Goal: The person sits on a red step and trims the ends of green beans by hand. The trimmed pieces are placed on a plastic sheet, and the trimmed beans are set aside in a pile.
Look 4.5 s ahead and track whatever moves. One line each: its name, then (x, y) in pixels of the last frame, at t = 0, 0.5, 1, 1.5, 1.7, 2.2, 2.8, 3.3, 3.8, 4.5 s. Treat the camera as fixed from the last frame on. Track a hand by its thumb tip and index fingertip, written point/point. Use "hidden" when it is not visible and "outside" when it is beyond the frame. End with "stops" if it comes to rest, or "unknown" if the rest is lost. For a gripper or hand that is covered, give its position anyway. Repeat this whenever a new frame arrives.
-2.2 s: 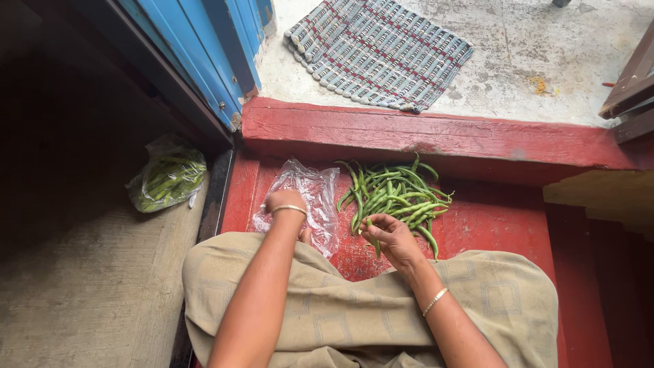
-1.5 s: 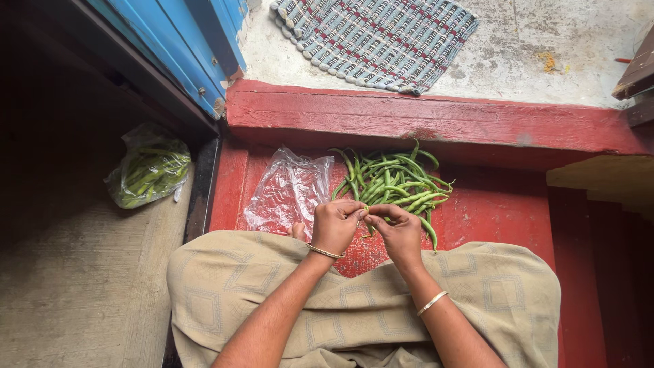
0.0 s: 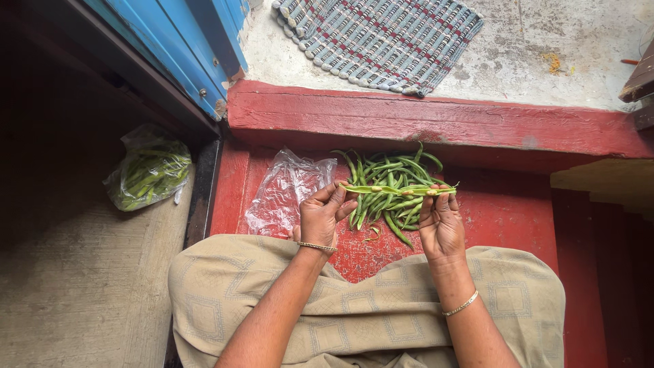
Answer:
green bean: (399, 190) (383, 205) (380, 228) (375, 219) (373, 218) (391, 207) (382, 208) (376, 219) (373, 228) (398, 213)
left hand: (341, 189)/(346, 183) (362, 195)/(365, 189) (377, 204)/(372, 203) (369, 223)/(371, 220) (363, 220)/(366, 219) (384, 212)/(387, 203) (378, 211)/(383, 205) (367, 206)/(354, 183) (372, 233)/(369, 230) (391, 212)/(399, 214)
right hand: (446, 196)/(443, 189) (409, 199)/(408, 194) (384, 211)/(379, 204) (382, 222)/(380, 211) (380, 221)/(377, 211) (409, 199)/(404, 195) (387, 209)/(387, 205) (392, 239)/(391, 232) (379, 230)/(377, 224) (426, 198)/(421, 193)

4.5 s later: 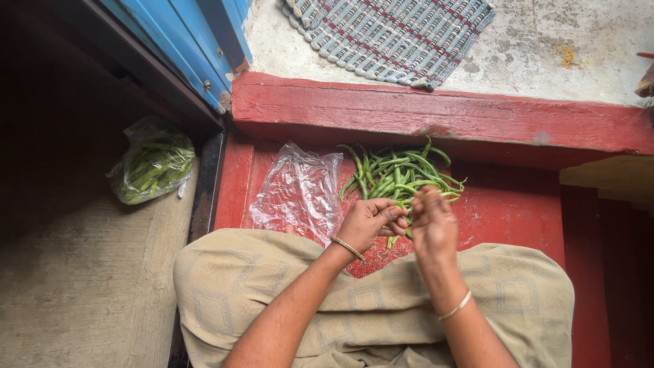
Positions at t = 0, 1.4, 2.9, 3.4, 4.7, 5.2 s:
green bean: (403, 209) (379, 222) (395, 207) hidden hidden hidden
left hand: (396, 208)/(404, 210) (373, 215)/(373, 215) (386, 204)/(388, 198) (375, 206)/(377, 192) (348, 228)/(349, 226) (394, 197)/(387, 199)
right hand: (432, 193)/(426, 189) (386, 219)/(383, 213) (407, 206)/(402, 201) (392, 233)/(393, 236) (388, 201)/(377, 198) (399, 205)/(400, 196)

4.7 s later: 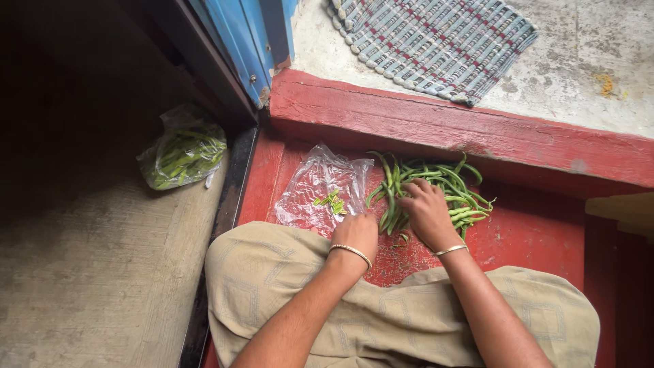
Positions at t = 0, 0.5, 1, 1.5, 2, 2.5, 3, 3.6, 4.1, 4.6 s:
green bean: hidden (424, 202) (444, 206) (503, 195) (445, 209) (450, 203) (427, 205) (425, 212) (434, 190) (425, 202)
left hand: (367, 229)/(368, 227) (419, 202)/(412, 204) (417, 218)/(422, 219) (380, 233)/(377, 235) (405, 215)/(403, 217) (419, 222)/(428, 223) (425, 215)/(425, 202) (424, 210)/(422, 204) (385, 176)/(389, 176) (408, 187)/(407, 186)
right hand: (411, 206)/(399, 202) (425, 211)/(429, 202) (475, 190)/(468, 188) (541, 185)/(539, 183) (451, 210)/(455, 189) (479, 194)/(470, 191) (439, 205)/(432, 202) (426, 215)/(427, 209) (475, 196)/(478, 192) (447, 205)/(448, 197)

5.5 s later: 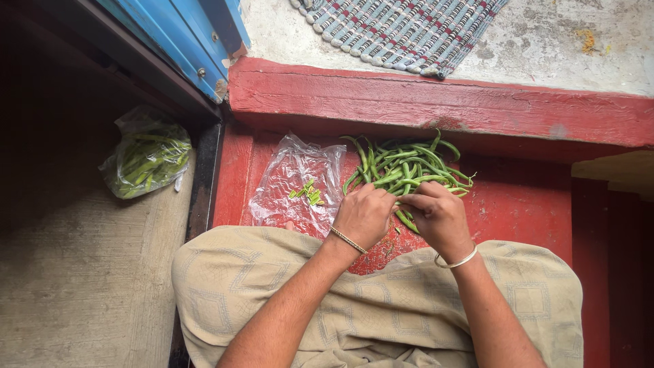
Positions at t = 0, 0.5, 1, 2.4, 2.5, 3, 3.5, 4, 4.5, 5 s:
green bean: (398, 204) (408, 194) (409, 199) (389, 214) (397, 205) (403, 187) (393, 200) (391, 208) (391, 212) (411, 198)
left hand: (391, 205)/(389, 205) (402, 195)/(404, 193) (400, 194)/(408, 203) (386, 218)/(382, 220) (394, 205)/(390, 212) (391, 190)/(402, 182) (407, 205)/(403, 202) (395, 220)/(390, 187) (388, 214)/(382, 213) (410, 202)/(407, 209)
right hand: (400, 207)/(401, 196) (415, 197)/(413, 190) (423, 195)/(417, 189) (394, 220)/(389, 213) (401, 208)/(402, 201) (424, 193)/(414, 192) (398, 220)/(398, 214) (396, 206)/(393, 200) (397, 218)/(392, 204) (418, 196)/(411, 190)

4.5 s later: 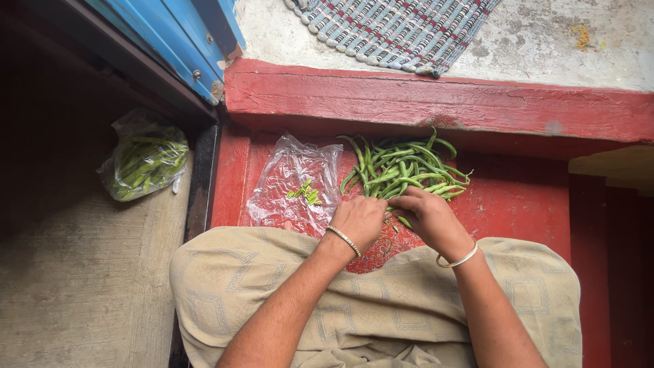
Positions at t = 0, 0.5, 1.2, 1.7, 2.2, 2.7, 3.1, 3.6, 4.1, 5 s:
green bean: (388, 210) (407, 195) (388, 211) (407, 182) (389, 198) (397, 194) (400, 187) (402, 191) (386, 196) hidden
left hand: (385, 211)/(379, 210) (407, 199)/(403, 205) (385, 208)/(384, 207) (391, 186)/(398, 184) (390, 206)/(385, 198) (394, 197)/(398, 190) (400, 196)/(399, 188) (390, 190)/(395, 184) (377, 195)/(381, 184) (312, 169)/(311, 168)
right hand: (394, 215)/(389, 201) (414, 193)/(408, 187) (390, 211)/(392, 206) (431, 177)/(424, 172) (399, 202)/(399, 195) (402, 195)/(401, 188) (406, 190)/(402, 186) (419, 185)/(413, 181) (407, 193)/(401, 177) (380, 204)/(369, 199)

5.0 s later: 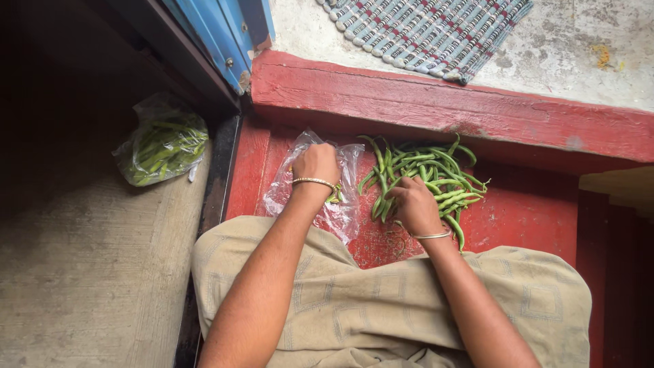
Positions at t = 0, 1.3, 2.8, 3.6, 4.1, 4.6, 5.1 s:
green bean: hidden (434, 197) (481, 179) (414, 189) (416, 203) (415, 205) (415, 197)
left hand: (330, 162)/(329, 161) (430, 197)/(428, 207) (411, 220)/(406, 220) (412, 187)/(413, 177) (412, 188)/(417, 182) (412, 190)/(410, 182) (413, 184)/(414, 177)
right hand: (395, 202)/(385, 196) (434, 199)/(435, 191) (521, 163)/(514, 157) (417, 194)/(417, 180) (415, 197)/(420, 188) (418, 196)/(416, 184) (429, 188)/(432, 180)

